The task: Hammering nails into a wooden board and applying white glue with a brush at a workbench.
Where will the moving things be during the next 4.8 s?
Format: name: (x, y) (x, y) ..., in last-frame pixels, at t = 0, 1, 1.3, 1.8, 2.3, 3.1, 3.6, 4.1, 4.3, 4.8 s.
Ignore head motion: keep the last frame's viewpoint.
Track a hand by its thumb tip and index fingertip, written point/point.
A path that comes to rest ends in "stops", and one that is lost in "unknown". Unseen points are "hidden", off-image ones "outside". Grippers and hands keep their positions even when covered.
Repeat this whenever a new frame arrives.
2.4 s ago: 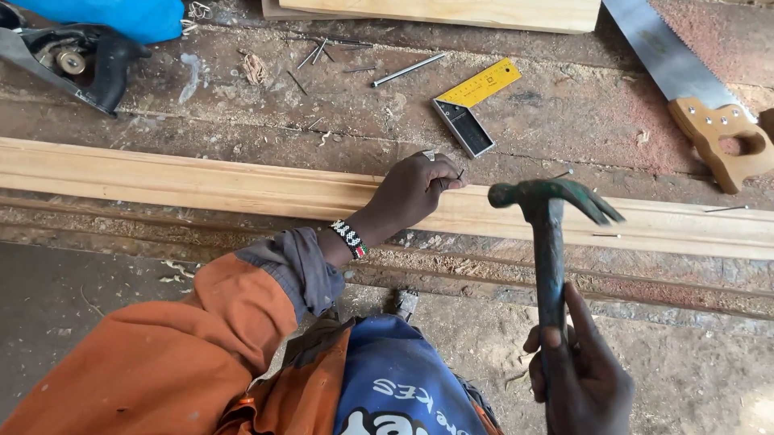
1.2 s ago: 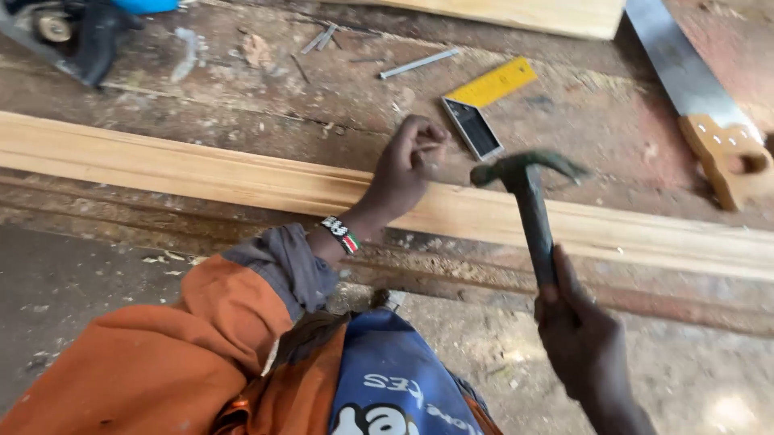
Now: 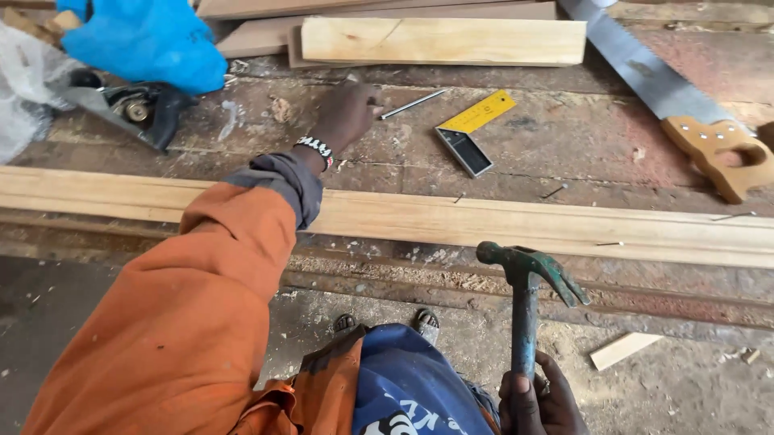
green claw hammer: (525, 296) (441, 292) (427, 287) (413, 281) (404, 245) (389, 255) (402, 260) (388, 239) (389, 249) (398, 234)
left hand: (367, 103)/(376, 108) (343, 219)/(351, 215) (338, 220)/(350, 216) (336, 219)/(349, 214) (335, 224)/(352, 222) (333, 219)/(349, 220) (349, 232)/(353, 223) (351, 221)/(340, 224) stops
right hand: (520, 376)/(531, 354) (450, 363)/(456, 341) (434, 356)/(441, 334) (419, 349)/(431, 325) (408, 329)/(428, 284) (402, 329)/(414, 292) (405, 339)/(426, 299) (395, 327)/(409, 284) (405, 320)/(407, 316) (414, 319)/(424, 282)

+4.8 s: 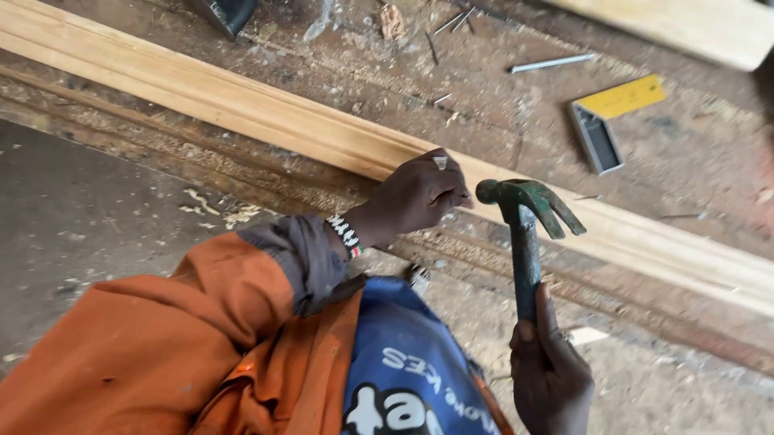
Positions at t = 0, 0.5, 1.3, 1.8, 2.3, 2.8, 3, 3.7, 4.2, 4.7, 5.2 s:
green claw hammer: (524, 238) (545, 269) (627, 337) (688, 355) (652, 312) (591, 259) (559, 251) (534, 223) (512, 199) (535, 154) (504, 164)
small steel nail: (464, 198) (466, 206) (565, 239) stops
small steel nail: (432, 48) (432, 48) hidden hidden (467, 130) (462, 140) (461, 142) (421, 131) (423, 128) (430, 139) (431, 141)
left hand: (461, 200)/(456, 205) (471, 206)/(465, 210) (504, 111)/(501, 115) (437, 50)/(424, 42) (470, 134)/(468, 133) (461, 152)/(468, 147) (460, 153)/(468, 148) (428, 139)/(433, 132) (424, 136)/(431, 133) (421, 143)/(429, 139) (413, 141)/(428, 137)
right hand: (526, 337)/(545, 301) (535, 354)/(557, 317) (599, 426)/(630, 380) outside/(688, 399) (645, 397)/(665, 354) (566, 342)/(594, 304) (535, 333)/(564, 294) (523, 312)/(554, 271) (508, 285)/(533, 245) (535, 254)/(558, 206) (540, 237)/(536, 233)

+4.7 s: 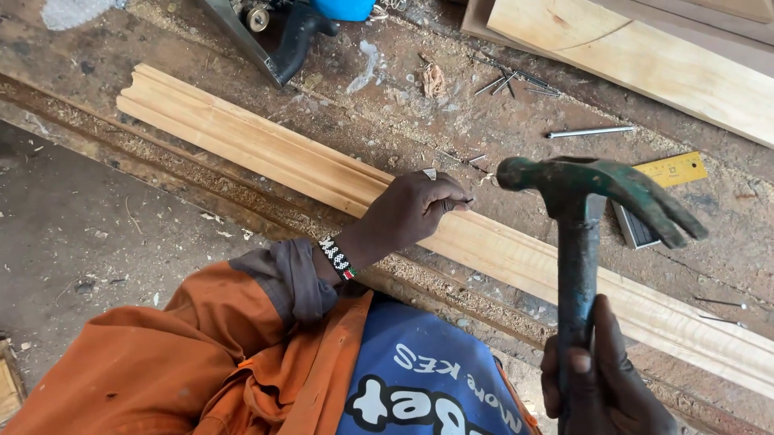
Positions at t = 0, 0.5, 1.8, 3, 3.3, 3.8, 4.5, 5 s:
green claw hammer: (578, 242) (539, 236) (529, 245) (580, 275) (586, 268) (569, 268) (500, 287) (447, 314)
small steel nail: hidden hidden hidden hidden (499, 76) (398, 133) (347, 197) (312, 188)
left hand: (456, 204)/(464, 202) (447, 200)/(463, 199) (395, 151)/(417, 117) (478, 81)/(473, 92) (483, 83)/(475, 81) (394, 140)/(408, 124) (355, 208)/(364, 208) (323, 195)/(330, 195)
right hand: (573, 349)/(598, 297) (574, 319)/(569, 312) (584, 321)/(582, 312) (564, 360)/(580, 329) (572, 352)/(584, 324) (556, 347)/(568, 319) (463, 371)/(484, 345) (406, 390)/(435, 364)

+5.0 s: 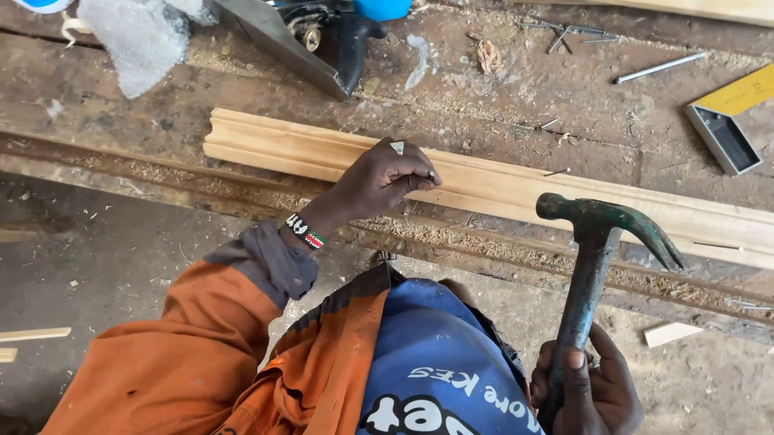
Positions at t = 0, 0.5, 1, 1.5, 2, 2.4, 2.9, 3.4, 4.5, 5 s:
green claw hammer: (589, 268) (567, 284) (526, 315) (515, 274) (488, 237) (485, 241) (502, 234) (517, 220) (500, 262) (542, 317)
long moulded wooden board: (490, 188) (490, 188) (490, 188) (490, 188) (490, 188) (490, 188) (490, 188) (490, 188) (490, 188) (530, 189)
small steel nail: (431, 176) (439, 184) (438, 174) (427, 189) stops
left hand: (432, 183)/(440, 182) (441, 191)/(444, 187) (439, 186)/(443, 183) (430, 196)/(435, 190) (420, 187)/(431, 188) (408, 184)/(432, 189) (390, 114)/(413, 86) (388, 123)/(408, 90) (396, 118)/(403, 98) (380, 203)/(380, 136)
right hand: (574, 347)/(586, 320) (567, 379)/(576, 342) (538, 400)/(543, 360) (497, 365)/(532, 320) (471, 334)/(503, 295) (469, 334)/(499, 294) (484, 340)/(516, 297) (503, 322)/(528, 277) (482, 340)/(508, 309) (499, 385)/(532, 361)

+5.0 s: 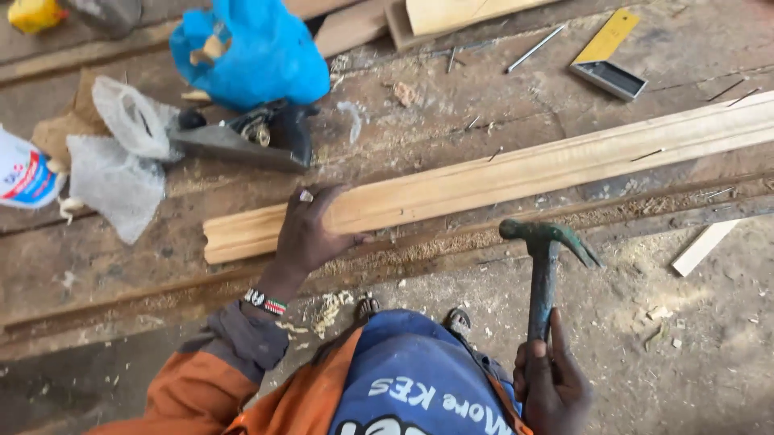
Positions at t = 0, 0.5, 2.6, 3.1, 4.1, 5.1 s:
green claw hammer: (543, 272) (554, 259) (354, 247) (401, 213) (504, 240) (462, 157)
long moulded wooden board: (490, 179) (547, 154) (509, 169) stops
small steel nail: hidden hidden (319, 193) (350, 180) (395, 162) (405, 169)
left hand: (370, 240)/(348, 187) (476, 188)/(465, 157) (326, 220)/(318, 210) (399, 214)/(402, 200) (401, 163)/(402, 170) (402, 176)/(411, 167)
right hand: (536, 346)/(555, 314) (556, 337)/(573, 305) (527, 326)/(527, 262) (430, 298)/(437, 283) (511, 313)/(517, 290) (504, 214)/(497, 169)

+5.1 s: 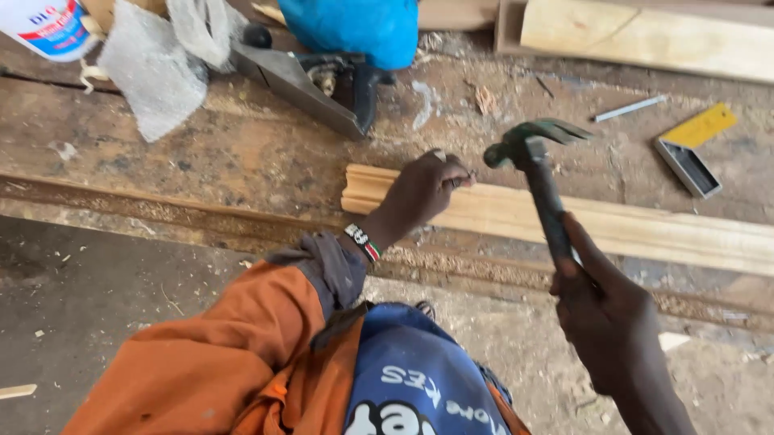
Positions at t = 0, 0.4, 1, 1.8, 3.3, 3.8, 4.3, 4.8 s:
green claw hammer: (543, 193) (543, 195) (633, 145) (592, 296) (596, 366) (573, 335) (502, 289) (462, 276)
small steel nail: hidden hidden hidden hidden hidden (444, 90) (353, 186) (370, 195)
left hand: (458, 182)/(471, 177) (451, 179)/(470, 168) (413, 153)/(420, 119) (446, 169)/(465, 159) (553, 100)/(564, 87) (463, 113)/(467, 74) (362, 195)/(372, 198) (372, 201)/(381, 206)
right hand: (565, 268)/(572, 220) (565, 269)/(568, 221) (640, 259)/(662, 201) (578, 365)/(600, 334) (572, 432)/(597, 410) (557, 405)/(581, 373) (506, 360)/(523, 322) (472, 351)/(489, 309)

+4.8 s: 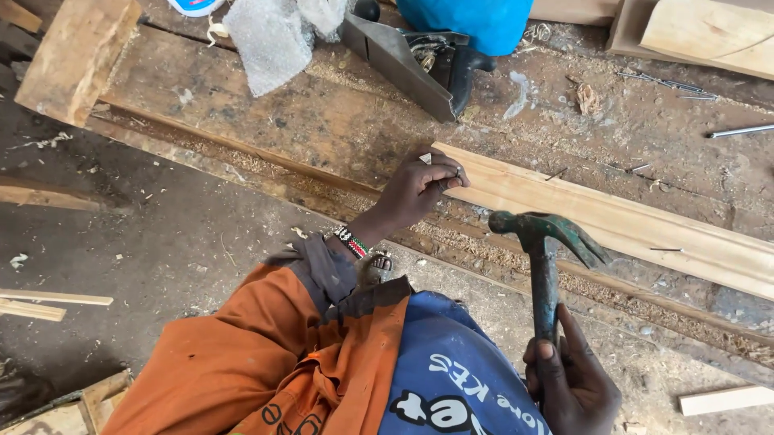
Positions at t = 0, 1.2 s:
green claw hammer: (543, 268) (508, 220)
left hand: (459, 179)/(465, 186) (442, 186)/(461, 180)
right hand: (544, 344)/(566, 307) (530, 293)/(540, 251)

